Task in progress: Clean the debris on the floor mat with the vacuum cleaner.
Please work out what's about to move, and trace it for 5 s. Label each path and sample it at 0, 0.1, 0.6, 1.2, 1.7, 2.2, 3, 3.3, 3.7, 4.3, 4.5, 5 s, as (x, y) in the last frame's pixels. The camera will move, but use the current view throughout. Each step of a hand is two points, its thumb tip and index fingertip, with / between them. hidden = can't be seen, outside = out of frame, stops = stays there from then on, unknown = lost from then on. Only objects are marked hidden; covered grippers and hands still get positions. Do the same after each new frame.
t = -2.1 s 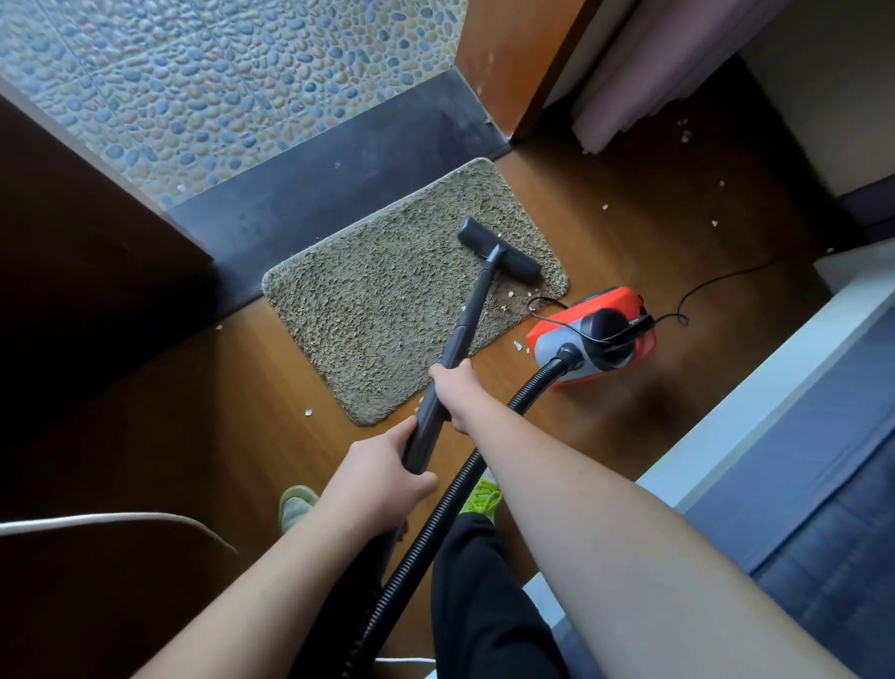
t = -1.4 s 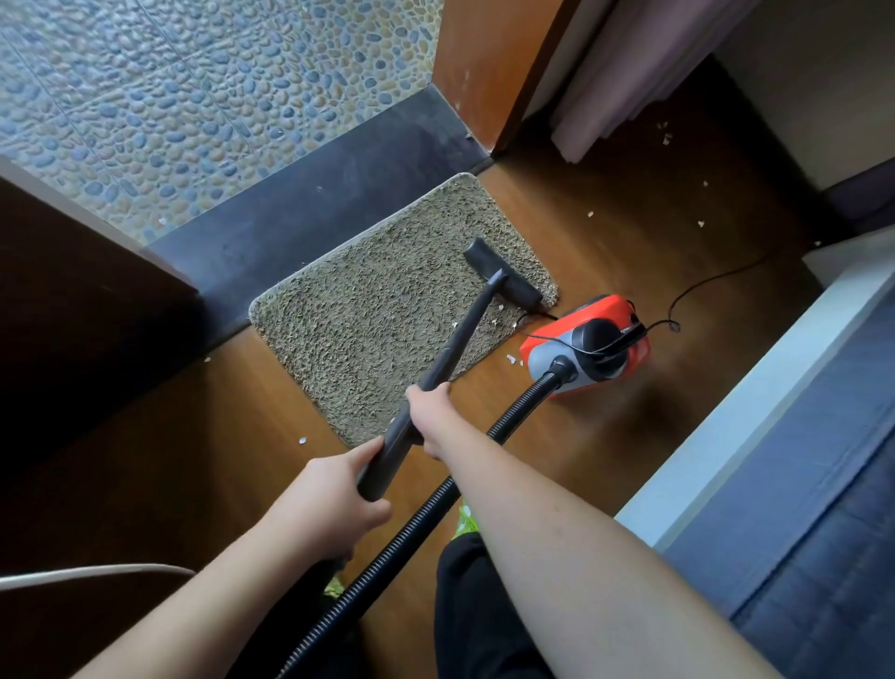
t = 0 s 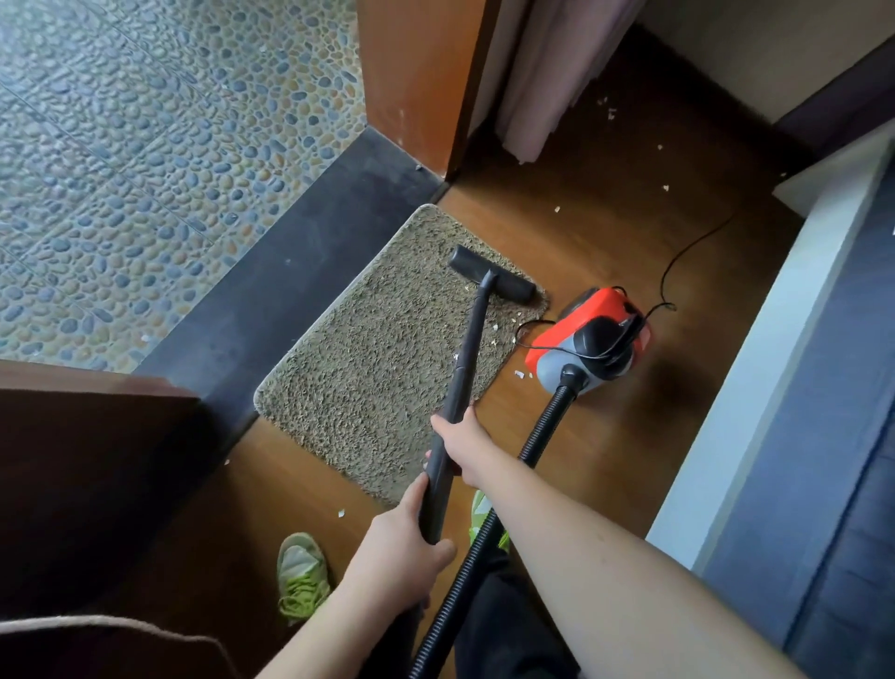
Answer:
black vacuum wand with floor nozzle: (461, 381) (450, 389) (403, 410) (442, 373) (433, 386) (405, 414) (454, 382) (450, 382) (418, 398) (411, 420) (427, 416) (466, 420)
left hand: (447, 536)/(429, 461) (426, 543)/(412, 467) (353, 577)/(346, 488) (406, 508)/(405, 438) (394, 529)/(390, 448) (348, 573)/(347, 485) (405, 508)/(416, 440) (403, 511)/(410, 444) (363, 545)/(368, 460) (355, 571)/(357, 485) (380, 565)/(382, 477) (424, 577)/(418, 484)
right hand: (420, 415)/(459, 406) (412, 419)/(453, 413) (381, 446)/(423, 431) (411, 394)/(439, 394) (402, 409)/(434, 404) (385, 443)/(424, 430) (424, 395)/(452, 396) (425, 399)/(459, 397) (386, 418)/(424, 410) (386, 439)/(426, 428) (402, 435)/(439, 426) (441, 442)/(472, 435)

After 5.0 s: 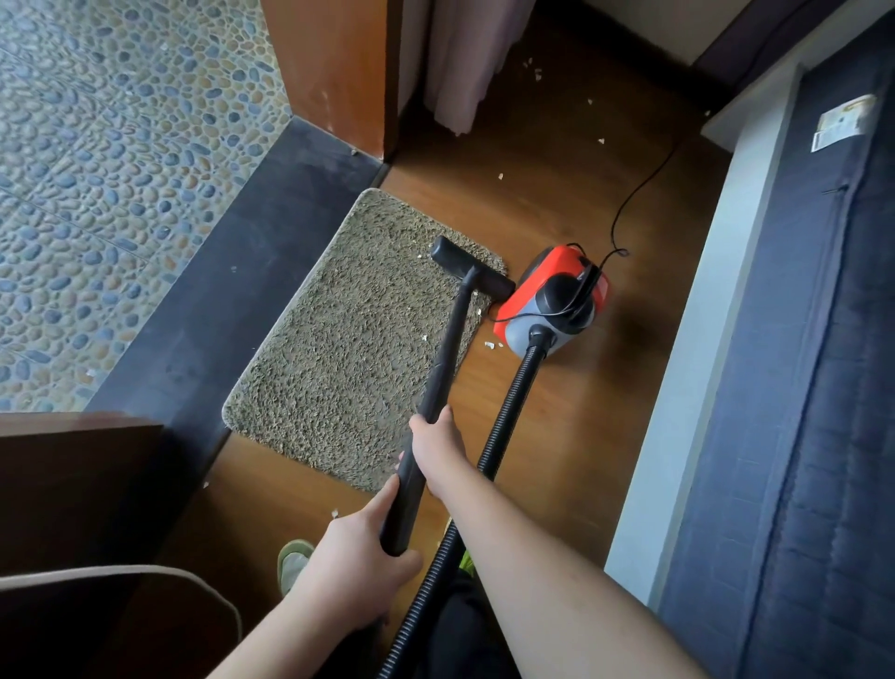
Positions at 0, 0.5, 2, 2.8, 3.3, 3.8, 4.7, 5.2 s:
black vacuum wand with floor nozzle: (438, 388) (462, 403) (426, 406) (414, 437) (415, 430) (381, 412) (415, 428) (417, 414)
left hand: (418, 544)/(399, 457) (457, 564)/(430, 478) (417, 563)/(405, 492) (393, 620)/(367, 522) (396, 610)/(366, 516) (372, 581)/(343, 492) (404, 596)/(379, 507) (403, 567)/(385, 492)
right hand: (418, 416)/(448, 404) (443, 435)/(472, 421) (410, 433)/(447, 412) (385, 472)/(428, 451) (385, 463)/(425, 445) (368, 446)/(401, 423) (390, 454)/(430, 435) (393, 437)/(433, 422)

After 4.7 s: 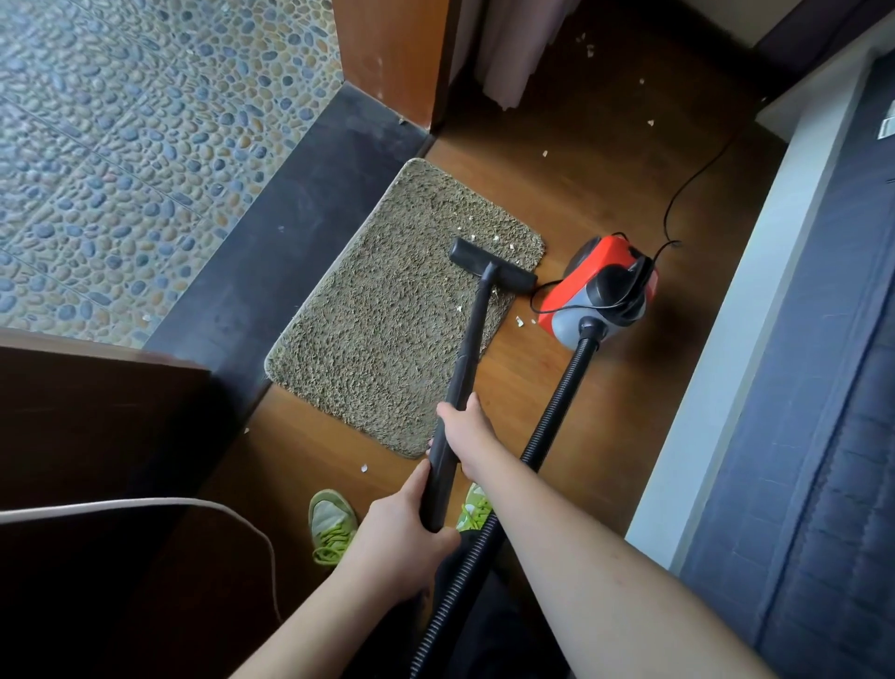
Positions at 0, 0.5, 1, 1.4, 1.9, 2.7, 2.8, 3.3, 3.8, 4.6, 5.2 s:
black vacuum wand with floor nozzle: (461, 378) (464, 365) (443, 400) (454, 378) (474, 331) (472, 358) (475, 356) (498, 330) (523, 321) (559, 338) (553, 364)
left hand: (452, 521)/(428, 444) (453, 495)/(435, 430) (424, 558)/(404, 472) (445, 530)/(422, 452) (471, 456)/(455, 400) (490, 497)/(453, 430) (499, 494)/(461, 427) (530, 441)/(497, 389) (582, 428)/(537, 376) (639, 448)/(575, 392) (623, 489)/(557, 421)
right hand: (434, 403)/(469, 393) (438, 387)/(473, 379) (416, 432)/(455, 414) (426, 407)/(462, 393) (444, 358)/(475, 349) (448, 391)/(477, 373) (452, 387)/(478, 373) (482, 355)/(491, 351) (512, 347)/(521, 343) (548, 373)/(561, 345) (539, 401)/(555, 368)

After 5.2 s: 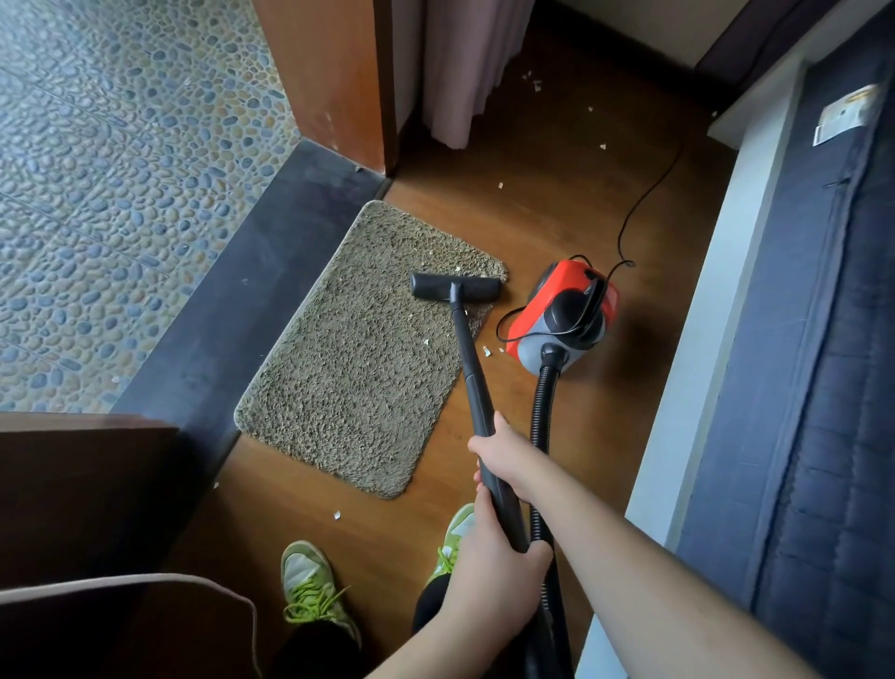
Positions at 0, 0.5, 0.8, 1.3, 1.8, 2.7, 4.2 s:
black vacuum wand with floor nozzle: (480, 403) (461, 405) (458, 362) (421, 371) (365, 395) (346, 427) (356, 435)
left hand: (537, 536)/(479, 465) (507, 553)/(458, 469) (485, 480)/(453, 420) (408, 498)/(398, 426) (323, 536)/(325, 452) (280, 588)/(295, 494) (296, 603)/(307, 502)
right hand: (474, 441)/(495, 404) (454, 445)/(479, 410) (448, 396)/(471, 372) (400, 406)/(435, 385) (341, 427)/(381, 407) (321, 462)/(371, 439) (332, 470)/(378, 446)

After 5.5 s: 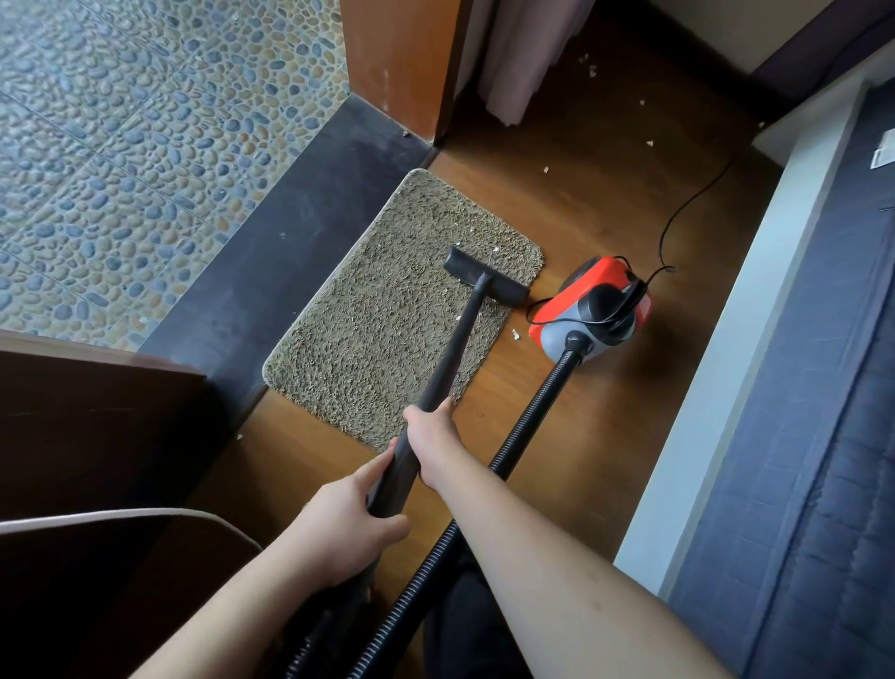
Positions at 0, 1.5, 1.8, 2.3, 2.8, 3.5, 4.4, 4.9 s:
black vacuum wand with floor nozzle: (439, 382) (453, 346) (464, 327) (464, 327) (465, 334) (446, 364) (434, 385) (438, 393)
left hand: (407, 517)/(405, 433) (429, 467)/(427, 392) (440, 442)/(439, 368) (439, 440)/(436, 370) (449, 446)/(445, 378) (426, 486)/(429, 411) (409, 517)/(404, 435) (417, 526)/(407, 444)
right hand: (410, 410)/(446, 395) (426, 373)/(452, 362) (439, 357)/(460, 347) (431, 354)/(462, 343) (437, 361)/(462, 353) (421, 388)/(453, 373) (407, 410)/(440, 395) (416, 422)/(448, 405)

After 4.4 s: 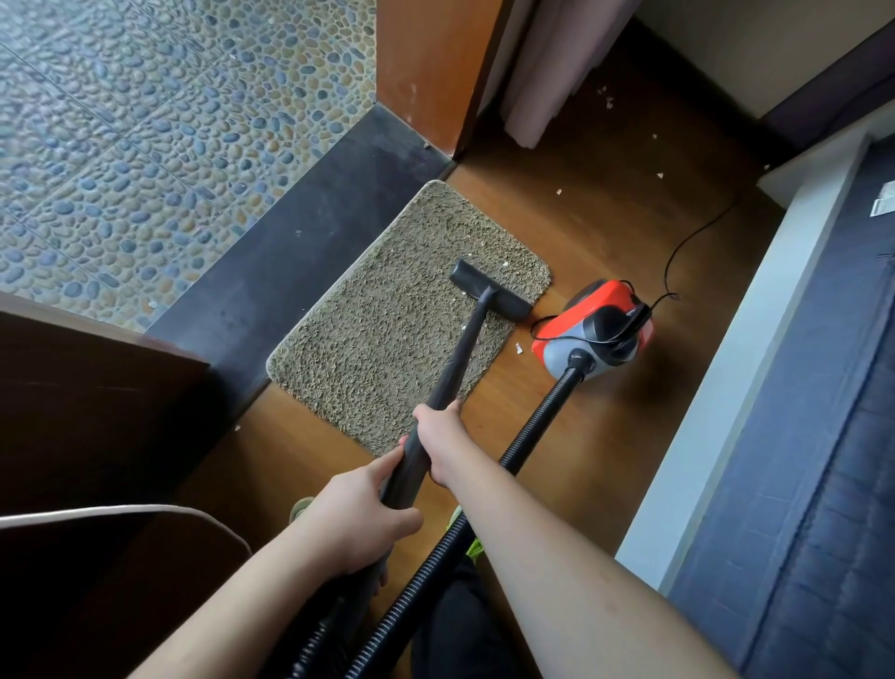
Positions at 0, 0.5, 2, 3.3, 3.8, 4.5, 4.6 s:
black vacuum wand with floor nozzle: (446, 386) (450, 395) (412, 390) (432, 374) (464, 345) (458, 353) (452, 357)
left hand: (418, 511)/(416, 433) (425, 521)/(417, 441) (374, 526)/(375, 438) (391, 492)/(396, 418) (433, 450)/(433, 383) (425, 464)/(428, 399) (419, 473)/(421, 405)
right hand: (416, 410)/(448, 398) (424, 422)/(456, 409) (387, 414)/(420, 402) (405, 397)/(439, 389) (436, 368)/(453, 366) (427, 377)/(457, 369) (422, 383)/(456, 371)

